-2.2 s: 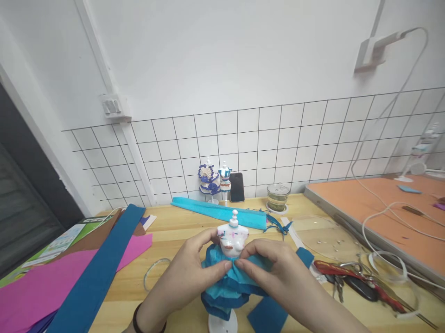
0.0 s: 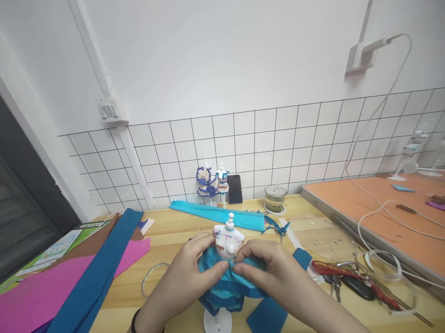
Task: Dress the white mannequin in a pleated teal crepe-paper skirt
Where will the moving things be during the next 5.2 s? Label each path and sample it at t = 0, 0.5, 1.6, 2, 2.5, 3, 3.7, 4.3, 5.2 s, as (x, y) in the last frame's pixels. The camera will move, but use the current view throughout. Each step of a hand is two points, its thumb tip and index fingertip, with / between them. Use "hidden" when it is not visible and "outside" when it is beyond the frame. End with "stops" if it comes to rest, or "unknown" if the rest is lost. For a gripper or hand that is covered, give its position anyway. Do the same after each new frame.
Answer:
white mini mannequin on a stand: (226, 261) (228, 261) (225, 261) (223, 261) (223, 262) (225, 265) (216, 259) (218, 261) (227, 261)
pleated teal crepe-paper skirt: (229, 280) (229, 280) (229, 280) (228, 279) (228, 281) (228, 283) (221, 268) (223, 270) (230, 278)
left hand: (228, 263)/(233, 251) (229, 260)/(234, 236) (229, 265)/(232, 251) (226, 263)/(228, 239) (227, 266)/(229, 249) (225, 270)/(229, 253) (219, 248)/(224, 233) (226, 250)/(227, 242) (230, 262)/(233, 237)
right hand: (235, 267)/(236, 271) (235, 261)/(239, 266) (239, 267)/(238, 265) (237, 282)/(246, 286) (235, 268)/(239, 283) (241, 291)/(239, 287) (236, 270)/(233, 277) (247, 291)/(230, 290) (238, 262)/(237, 253)

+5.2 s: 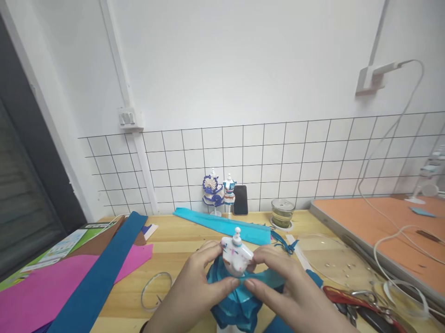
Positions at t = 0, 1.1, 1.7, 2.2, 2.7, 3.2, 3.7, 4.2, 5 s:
pleated teal crepe-paper skirt: (238, 295) (239, 294) (238, 294) (239, 297) (234, 292) (236, 281) (239, 298) (237, 305) (244, 301)
left hand: (239, 277)/(243, 251) (231, 274)/(225, 228) (232, 273)/(228, 235) (239, 274)/(231, 238) (232, 267)/(227, 235) (233, 260)/(230, 232) (233, 279)/(215, 221) (231, 285)/(216, 222) (241, 283)/(222, 224)
right hand: (247, 278)/(246, 268) (244, 280)/(246, 290) (244, 271)/(251, 280) (244, 279)/(248, 286) (247, 283)/(243, 289) (253, 303)/(239, 307) (246, 290)/(246, 280) (245, 296)/(250, 302) (250, 279)/(255, 291)

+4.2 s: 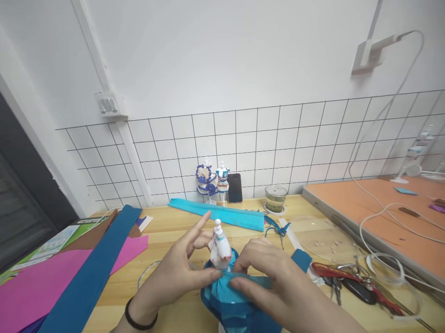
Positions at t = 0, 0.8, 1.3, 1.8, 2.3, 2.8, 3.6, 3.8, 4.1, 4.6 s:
white mini mannequin on a stand: (223, 268) (232, 263) (231, 263) (232, 264) (232, 266) (224, 259) (222, 262) (225, 262) stops
pleated teal crepe-paper skirt: (227, 289) (234, 285) (233, 283) (235, 287) (236, 289) (223, 270) (229, 271) (229, 274) (227, 276) (229, 278)
left hand: (221, 270)/(207, 210) (231, 268)/(213, 212) (227, 262)/(215, 213) (226, 266)/(216, 214) (235, 263)/(215, 213) (224, 250)/(204, 206) (223, 253)/(223, 221) (223, 255)/(225, 222) (223, 260)/(226, 225) (222, 255)/(205, 207)
right hand: (235, 280)/(240, 285) (240, 263)/(245, 275) (238, 273)/(237, 286) (235, 263)/(240, 270) (236, 264)/(240, 267) (238, 275)/(224, 282) (238, 259)/(237, 253) (231, 266)/(231, 261) (232, 262)/(231, 262) (230, 262)/(233, 265)

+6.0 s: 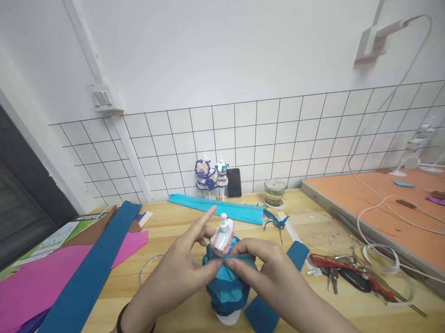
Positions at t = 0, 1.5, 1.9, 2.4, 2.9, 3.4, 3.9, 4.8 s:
pleated teal crepe-paper skirt: (227, 276) (222, 264) (222, 267) (224, 269) (222, 265) (222, 266) (222, 267) (224, 273)
left hand: (216, 258)/(212, 207) (216, 246)/(206, 203) (216, 249)/(208, 205) (220, 252)/(212, 209) (215, 249)/(204, 204) (215, 247)/(206, 206) (217, 250)/(205, 204) (221, 253)/(210, 209)
right hand: (228, 261)/(226, 266) (232, 258)/(226, 270) (229, 255)/(226, 264) (230, 252)/(231, 260) (232, 250)/(232, 258) (232, 249)/(233, 259) (231, 252)/(232, 262) (231, 253)/(238, 258)

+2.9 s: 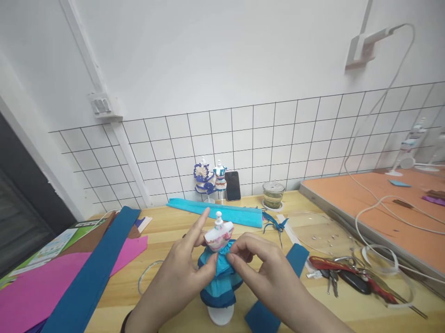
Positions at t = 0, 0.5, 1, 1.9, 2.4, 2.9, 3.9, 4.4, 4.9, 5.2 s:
left hand: (213, 253)/(202, 209) (214, 251)/(204, 210) (216, 255)/(203, 208) (219, 257)/(208, 213) (216, 242)/(201, 205) (220, 240)/(197, 208) (218, 241)/(198, 212) (220, 244)/(204, 214) (221, 243)/(202, 215) (215, 236)/(198, 212)
right hand: (231, 255)/(230, 263) (231, 254)/(232, 264) (230, 256)/(231, 267) (230, 258)/(237, 262) (231, 254)/(231, 255) (233, 265)/(221, 273) (244, 284)/(227, 276) (232, 275)/(224, 279) (239, 286)/(227, 291) (244, 268)/(230, 272)

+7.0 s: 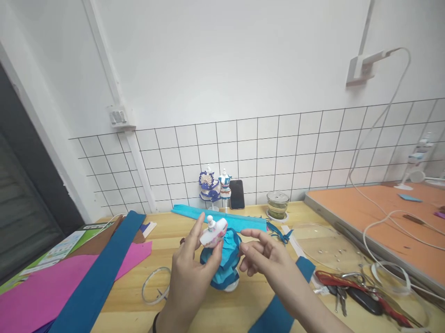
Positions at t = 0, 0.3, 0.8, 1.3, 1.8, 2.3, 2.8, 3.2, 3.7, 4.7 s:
white mini mannequin on a stand: (218, 248) (219, 248) (243, 264) (249, 263) (256, 269) (265, 263) (266, 265) (266, 264) (266, 264) (277, 246)
pleated teal crepe-paper skirt: (225, 258) (227, 258) (246, 280) (248, 274) (253, 280) (260, 275) (264, 275) (265, 274) (264, 274) (273, 256)
left hand: (218, 240)/(202, 215) (218, 241)/(202, 215) (240, 263)/(226, 226) (236, 261)/(217, 219) (232, 249)/(222, 224) (236, 271)/(250, 265) (246, 281)/(253, 279) (241, 271)/(251, 276) (233, 272)/(246, 282) (214, 239)/(215, 237)
right hand: (241, 240)/(239, 236) (242, 238)/(239, 235) (246, 252)/(242, 246) (258, 233)/(246, 233) (263, 228)/(254, 238) (271, 218)/(257, 216) (270, 218)/(255, 220) (270, 217)/(256, 221) (270, 217)/(256, 220) (293, 203)/(278, 207)

